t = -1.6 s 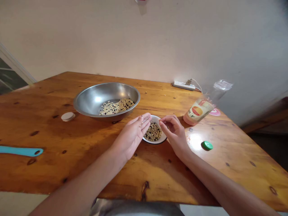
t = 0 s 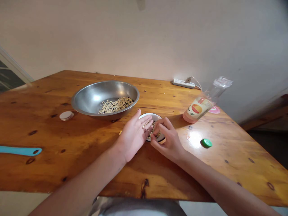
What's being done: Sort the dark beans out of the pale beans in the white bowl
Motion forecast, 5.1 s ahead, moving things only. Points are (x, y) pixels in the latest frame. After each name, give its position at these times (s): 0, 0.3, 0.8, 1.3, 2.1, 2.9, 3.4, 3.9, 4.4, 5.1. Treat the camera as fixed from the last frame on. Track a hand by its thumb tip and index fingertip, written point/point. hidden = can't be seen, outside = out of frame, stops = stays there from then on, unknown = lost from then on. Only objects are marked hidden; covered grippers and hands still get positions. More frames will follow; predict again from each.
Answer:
left hand: (143, 110)/(151, 114) (143, 110)/(152, 115) (143, 110)/(152, 113) (144, 110)/(152, 114) (140, 107)/(152, 107) (150, 115)/(155, 111) (147, 113)/(153, 109) (138, 107)/(147, 104) (142, 109)/(150, 104) (147, 112)/(157, 107)
right hand: (153, 136)/(156, 138) (153, 135)/(156, 138) (154, 136)/(156, 138) (153, 135)/(155, 138) (156, 129)/(157, 132) (159, 124)/(157, 122) (158, 124)/(158, 129) (155, 130)/(159, 136) (155, 131)/(159, 136) (157, 131)/(162, 137)

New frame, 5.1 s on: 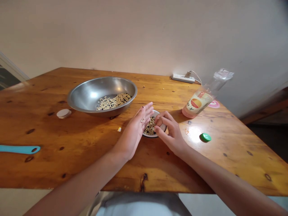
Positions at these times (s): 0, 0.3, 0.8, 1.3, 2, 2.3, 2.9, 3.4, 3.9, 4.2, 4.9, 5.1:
left hand: (144, 107)/(154, 102) (143, 107)/(154, 102) (144, 107)/(154, 102) (146, 109)/(154, 102) (149, 110)/(157, 104) (141, 106)/(149, 101) (134, 102)/(144, 98) (148, 111)/(153, 108) (146, 110)/(152, 106) (140, 107)/(148, 104) stops
right hand: (155, 126)/(160, 132) (155, 126)/(160, 133) (155, 127)/(159, 133) (156, 128)/(159, 133) (154, 131)/(157, 136) (153, 128)/(154, 132) (152, 125)/(150, 127) (155, 121)/(153, 122) (154, 121)/(152, 120) (155, 122)/(156, 125) (155, 127)/(155, 130) (155, 126)/(155, 130)

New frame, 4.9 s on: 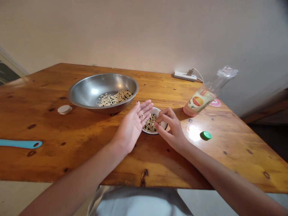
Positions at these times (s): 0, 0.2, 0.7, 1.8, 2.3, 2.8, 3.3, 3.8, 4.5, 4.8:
left hand: (140, 102)/(151, 100) (140, 102)/(152, 100) (142, 103)/(153, 101) (137, 99)/(146, 97) (138, 101)/(147, 101) (139, 101)/(148, 100) (137, 101)/(146, 99) (137, 100)/(146, 99) (143, 108)/(147, 101) (145, 117)/(147, 102)
right hand: (156, 124)/(156, 127) (157, 123)/(156, 127) (155, 123)/(155, 126) (154, 119)/(152, 122) (154, 120)/(151, 122) (154, 122)/(152, 123) (156, 123)/(156, 127) (156, 125)/(157, 129) stops

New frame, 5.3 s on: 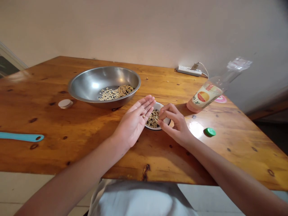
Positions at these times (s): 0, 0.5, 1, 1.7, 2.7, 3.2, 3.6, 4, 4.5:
small handful of pale and dark beans: (144, 116) (143, 116) hidden hidden (143, 109) hidden hidden hidden (143, 109)
left hand: (148, 108)/(151, 97) (148, 112)/(150, 94) (148, 118)/(150, 95) (147, 117)/(149, 95) (144, 101)/(151, 92) (154, 106)/(159, 100) (155, 106)/(159, 101) (153, 105)/(158, 100) (139, 94)/(150, 92)
right hand: (159, 121)/(161, 125) (160, 122)/(160, 126) (160, 121)/(162, 125) (160, 122)/(162, 126) (154, 122)/(154, 124) (159, 114)/(159, 118) (157, 114)/(157, 116) (159, 114)/(154, 111) (159, 116)/(161, 122)

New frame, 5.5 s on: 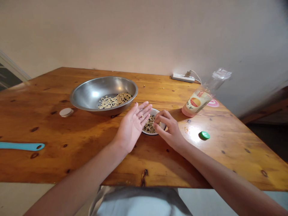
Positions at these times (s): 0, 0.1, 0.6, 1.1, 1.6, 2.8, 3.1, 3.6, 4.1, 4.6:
left hand: (138, 103)/(148, 100) (138, 103)/(148, 101) (139, 104)/(147, 100) (141, 105)/(150, 101) (143, 106)/(151, 102) (154, 112)/(156, 100) (159, 117)/(165, 102) (158, 119)/(158, 105) (155, 116)/(160, 114) (154, 115)/(161, 115)
right hand: (155, 124)/(156, 128) (155, 124)/(156, 128) (155, 124)/(156, 128) (155, 124)/(156, 128) (156, 125)/(156, 129) (151, 127)/(151, 130) (153, 125)/(152, 128) (157, 119)/(154, 122) (154, 120)/(152, 121) (154, 120)/(152, 119)

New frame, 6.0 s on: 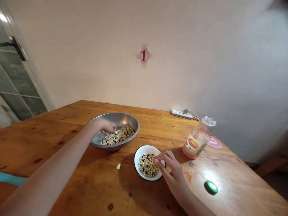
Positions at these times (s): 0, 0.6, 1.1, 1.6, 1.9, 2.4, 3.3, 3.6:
left hand: (116, 133)/(116, 132) (118, 145)/(125, 140) (120, 146)/(123, 145) (124, 145)/(124, 147) (127, 141)/(124, 145) (127, 135)/(124, 140) (115, 113)/(116, 112) (116, 112)/(120, 112)

